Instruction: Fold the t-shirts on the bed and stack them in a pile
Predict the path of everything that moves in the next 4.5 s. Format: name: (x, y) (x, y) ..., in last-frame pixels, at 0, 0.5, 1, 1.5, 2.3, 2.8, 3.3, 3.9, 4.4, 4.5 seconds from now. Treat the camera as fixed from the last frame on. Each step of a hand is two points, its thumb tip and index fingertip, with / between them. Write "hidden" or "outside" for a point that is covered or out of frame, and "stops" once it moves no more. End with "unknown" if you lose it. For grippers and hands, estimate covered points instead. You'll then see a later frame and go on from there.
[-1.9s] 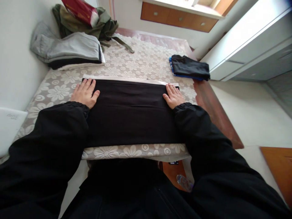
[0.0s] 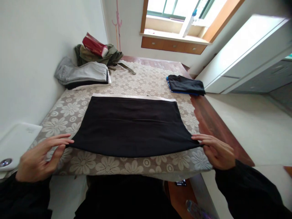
black t-shirt with white edge: (135, 123) (135, 105) (136, 108) (134, 106) stops
left hand: (64, 148)/(73, 140) (86, 84)/(87, 86) (95, 89)/(94, 90) (128, 110)/(127, 99) (134, 103)/(132, 95) (134, 106)/(135, 96) (135, 119)/(136, 99) (134, 120)/(135, 100) (121, 112)/(121, 98) (117, 109)/(116, 97)
right hand: (201, 145)/(196, 145) (181, 92)/(181, 96) (173, 97)/(173, 98) (136, 112)/(136, 100) (135, 107)/(136, 97) (136, 107)/(137, 97) (134, 119)/(133, 98) (133, 120)/(134, 99) (150, 117)/(147, 101) (155, 116)/(152, 101)

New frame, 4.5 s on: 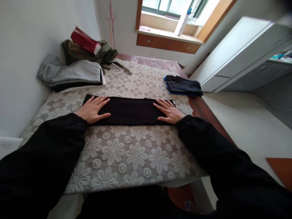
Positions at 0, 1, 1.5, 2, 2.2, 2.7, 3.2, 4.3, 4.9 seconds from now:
black t-shirt with white edge: (131, 111) (127, 111) (126, 112) (126, 113) (127, 112) (122, 110) (148, 102) (151, 113) (150, 113)
left hand: (112, 114)/(112, 100) (94, 105)/(84, 102) unknown
right hand: (153, 119)/(150, 104) (158, 115)/(154, 104) (158, 115)/(154, 104) (157, 116)/(153, 105) (151, 107)/(145, 99) (153, 94)/(137, 100) (176, 88)/(151, 91) (164, 106)/(161, 102) (165, 113)/(165, 105)

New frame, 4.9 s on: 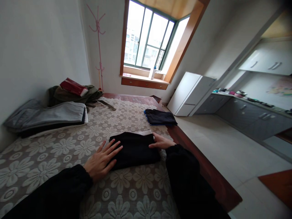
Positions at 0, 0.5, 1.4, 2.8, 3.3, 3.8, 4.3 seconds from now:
left hand: (115, 160)/(122, 147) (116, 162)/(125, 151) (115, 163)/(124, 151) (115, 162)/(124, 151) (117, 162)/(123, 151) (117, 162)/(124, 151) (131, 153)/(129, 149)
right hand: (148, 148)/(147, 138) (145, 147)/(151, 140) (147, 145)/(148, 132) (145, 141)/(146, 125) (146, 146)/(148, 125) (148, 148)/(149, 130) (146, 148)/(149, 128)

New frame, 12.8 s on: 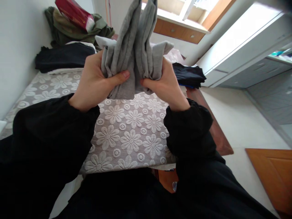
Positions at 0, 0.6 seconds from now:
left hand: (138, 75)/(126, 61) (134, 63)/(119, 54)
right hand: (136, 81)/(140, 65) (146, 75)/(150, 68)

